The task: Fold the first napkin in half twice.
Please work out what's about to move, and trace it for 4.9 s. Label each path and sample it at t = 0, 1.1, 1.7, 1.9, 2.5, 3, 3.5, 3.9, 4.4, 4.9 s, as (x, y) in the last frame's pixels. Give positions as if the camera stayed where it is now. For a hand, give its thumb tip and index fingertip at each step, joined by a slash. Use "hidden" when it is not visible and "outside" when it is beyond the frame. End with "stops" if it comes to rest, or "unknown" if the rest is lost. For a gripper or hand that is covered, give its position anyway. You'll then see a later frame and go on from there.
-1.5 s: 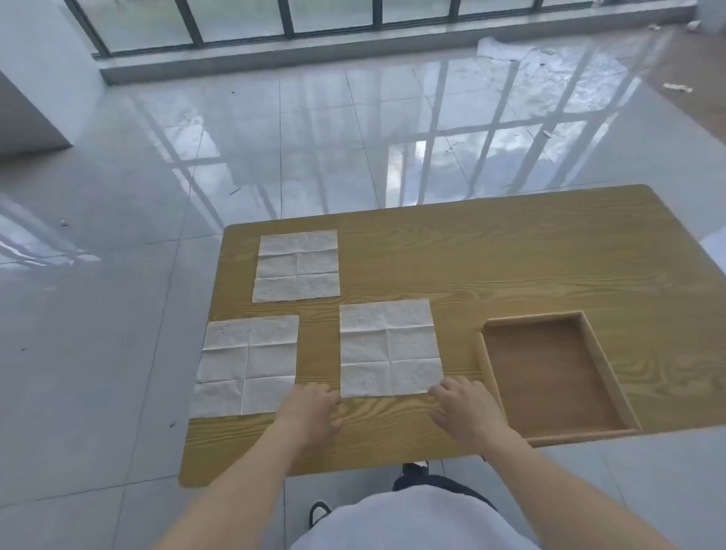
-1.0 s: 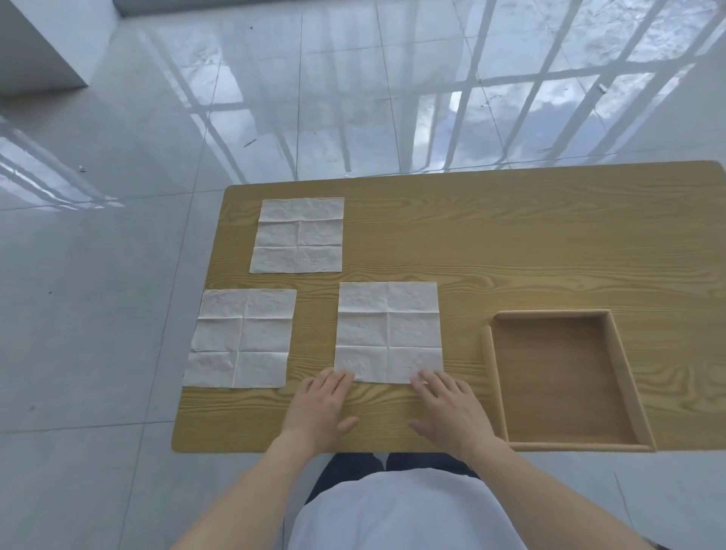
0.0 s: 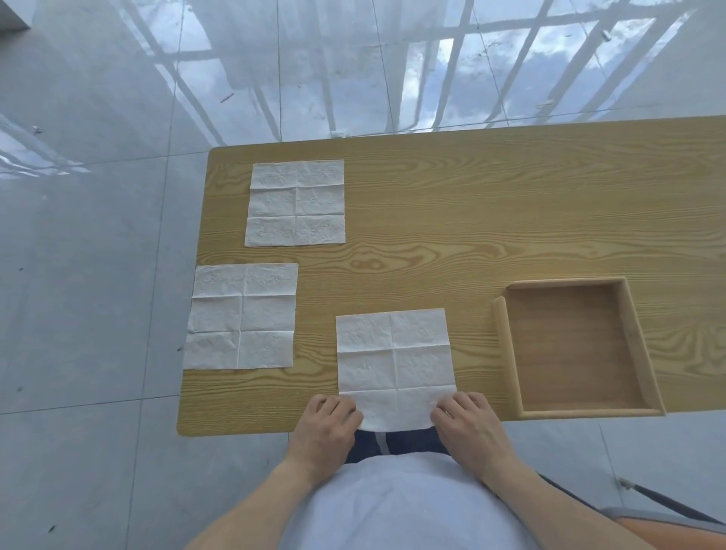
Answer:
white paper napkin: (395, 369) (392, 346) (393, 346) (392, 346) (392, 346) (397, 328) (397, 340) stops
left hand: (342, 429)/(351, 429) (341, 351)/(346, 349) (354, 362)/(347, 340) (357, 361)/(354, 340) (351, 351)/(351, 352) (350, 330)/(354, 328) (345, 369)/(350, 361) (340, 374)/(353, 355) (402, 354)/(388, 317) (378, 351)/(362, 321)
right hand: (455, 428)/(447, 428) (440, 342)/(431, 337) (424, 348)/(425, 328) (427, 351)/(424, 333) (423, 344)/(425, 341) (438, 326)/(435, 323) (445, 361)/(443, 358) (441, 367)/(426, 345) (395, 354)/(404, 316) (419, 345)/(432, 313)

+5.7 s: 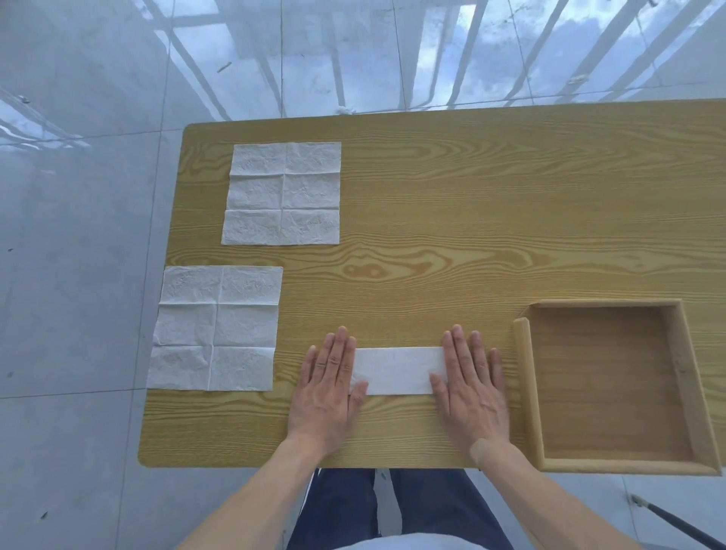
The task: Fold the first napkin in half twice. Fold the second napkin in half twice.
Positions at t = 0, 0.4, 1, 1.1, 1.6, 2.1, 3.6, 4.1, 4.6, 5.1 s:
white paper napkin: (397, 371) (393, 371) (382, 369) (381, 365) (420, 369) (419, 369) (407, 334) stops
left hand: (360, 379)/(342, 338) (356, 374)/(340, 343) (331, 362)/(328, 363) (344, 351)/(338, 353) (424, 373)/(421, 363) (428, 375)/(425, 358) (383, 383)/(379, 342) (305, 425)/(302, 397) (182, 422)/(193, 393) (167, 431)/(175, 377)
right hand: (439, 371)/(455, 334) (452, 397)/(476, 357) (453, 395)/(475, 356) (452, 395)/(474, 356) (450, 395)/(472, 357) (449, 395)/(472, 357) (420, 386)/(417, 348) (382, 399)/(388, 385) (273, 418)/(278, 392) (220, 438)/(232, 376)

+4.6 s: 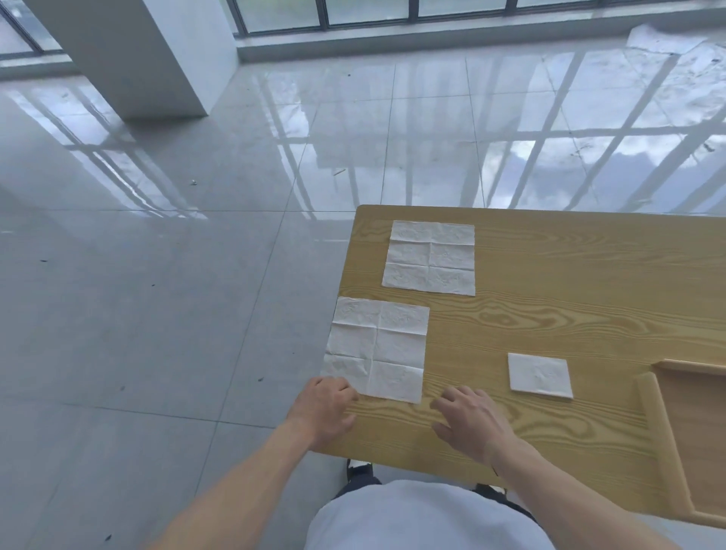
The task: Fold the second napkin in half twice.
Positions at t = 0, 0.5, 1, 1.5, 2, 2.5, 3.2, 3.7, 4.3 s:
white paper napkin: (375, 346) (375, 347) (372, 388) (372, 402) (373, 409) (373, 391) (376, 387) stops
left hand: (356, 412)/(358, 394) (336, 421)/(343, 379) (323, 460)/(341, 441) (317, 465)/(334, 454) (319, 451)/(322, 452) (324, 404)/(326, 403) (331, 378)/(333, 371) (342, 390)/(343, 376) (339, 373)/(340, 373)
right hand: (432, 420)/(430, 403) (382, 433)/(392, 384) (417, 474)/(398, 444) (410, 487)/(398, 458) (419, 473)/(412, 472) (416, 415)/(413, 416) (420, 385)/(419, 389) (409, 410)/(409, 391) (412, 387)/(406, 383)

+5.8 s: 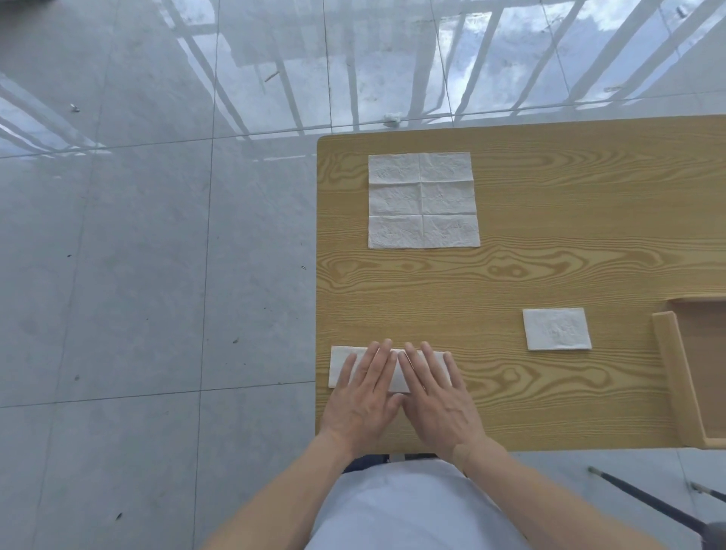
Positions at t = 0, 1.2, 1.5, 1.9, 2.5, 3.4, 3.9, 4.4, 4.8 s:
white paper napkin: (394, 369) (391, 372) (393, 373) (402, 375) (459, 372) (462, 371) (440, 367) (430, 368) (451, 349)
left hand: (398, 392)/(388, 354) (344, 371)/(339, 344) (345, 378)/(341, 365) (352, 375)/(347, 351) (422, 360)/(420, 336) (428, 364)/(418, 339) (404, 362)/(395, 341) (399, 366)/(400, 356) (413, 350)/(414, 343)
right hand: (405, 396)/(407, 358) (456, 403)/(486, 354) (450, 400)/(481, 352) (450, 399)/(481, 351) (451, 398)/(481, 351) (456, 406)/(480, 348) (436, 371)/(439, 340) (432, 369)/(430, 337) (456, 347)/(460, 347)

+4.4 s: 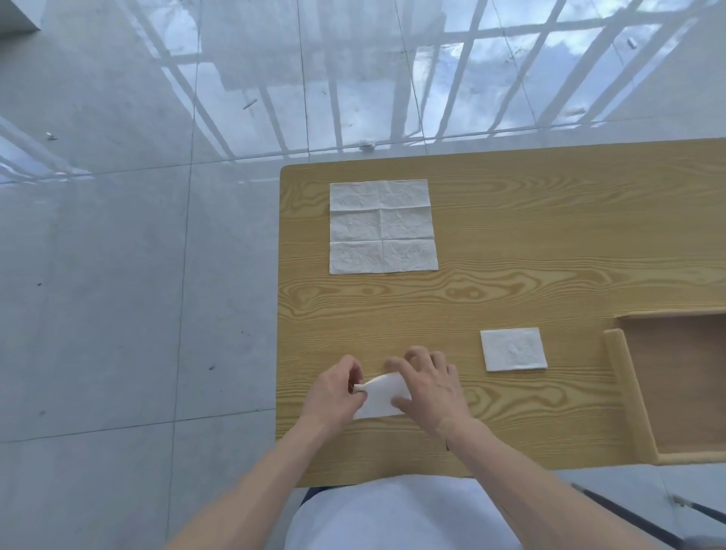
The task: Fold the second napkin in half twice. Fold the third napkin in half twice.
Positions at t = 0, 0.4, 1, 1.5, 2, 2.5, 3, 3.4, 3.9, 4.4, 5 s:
white paper napkin: (381, 397) (399, 378) (527, 363) (547, 348) (536, 344) (536, 343) (536, 343) (534, 348) (505, 339) stops
left hand: (361, 393)/(360, 383) (374, 377)/(374, 370) (475, 357)/(474, 354) (493, 346)/(494, 346) (487, 343)/(486, 342) (487, 339)/(485, 340) (481, 338)/(480, 340) (478, 351)/(471, 354) (393, 338)/(387, 330) (332, 287)/(331, 284) (339, 264)/(334, 267)
right hand: (394, 395)/(391, 363) (415, 372)/(419, 373) (531, 360)/(533, 360) (555, 348)/(547, 344) (544, 345)/(543, 341) (541, 346)/(546, 339) (538, 346)/(551, 338) (541, 344)/(543, 335) (469, 326)/(468, 315) (421, 299)/(423, 287) (433, 266)/(430, 270)

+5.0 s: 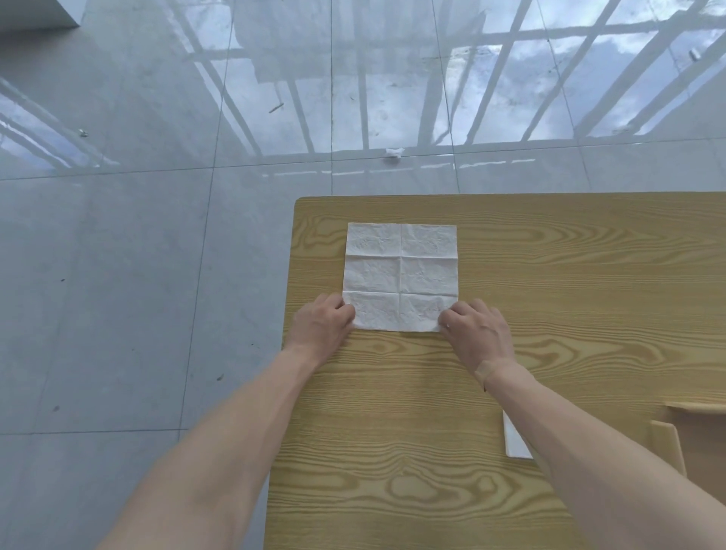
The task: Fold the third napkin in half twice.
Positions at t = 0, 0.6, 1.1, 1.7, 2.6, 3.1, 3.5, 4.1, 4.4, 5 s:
white paper napkin: (400, 276) (399, 301) (392, 319) (392, 308) (393, 307) (395, 310) (400, 307) (405, 345) (401, 352) (402, 352)
left hand: (350, 317)/(344, 318) (355, 356)/(353, 355) (345, 365)/(343, 365) (340, 318)/(340, 321) (344, 309)/(341, 297) (356, 309)/(353, 305) (352, 305)/(354, 305) (346, 362)/(353, 356) (346, 376)/(354, 366) (406, 363)/(395, 327)
right hand: (454, 326)/(451, 330) (435, 380)/(437, 352) (439, 367)/(439, 368) (444, 316)/(441, 317) (439, 307)/(438, 291) (434, 307)/(436, 306) (449, 306)/(447, 304) (462, 370)/(456, 363) (466, 390)/(449, 368) (404, 365)/(412, 327)

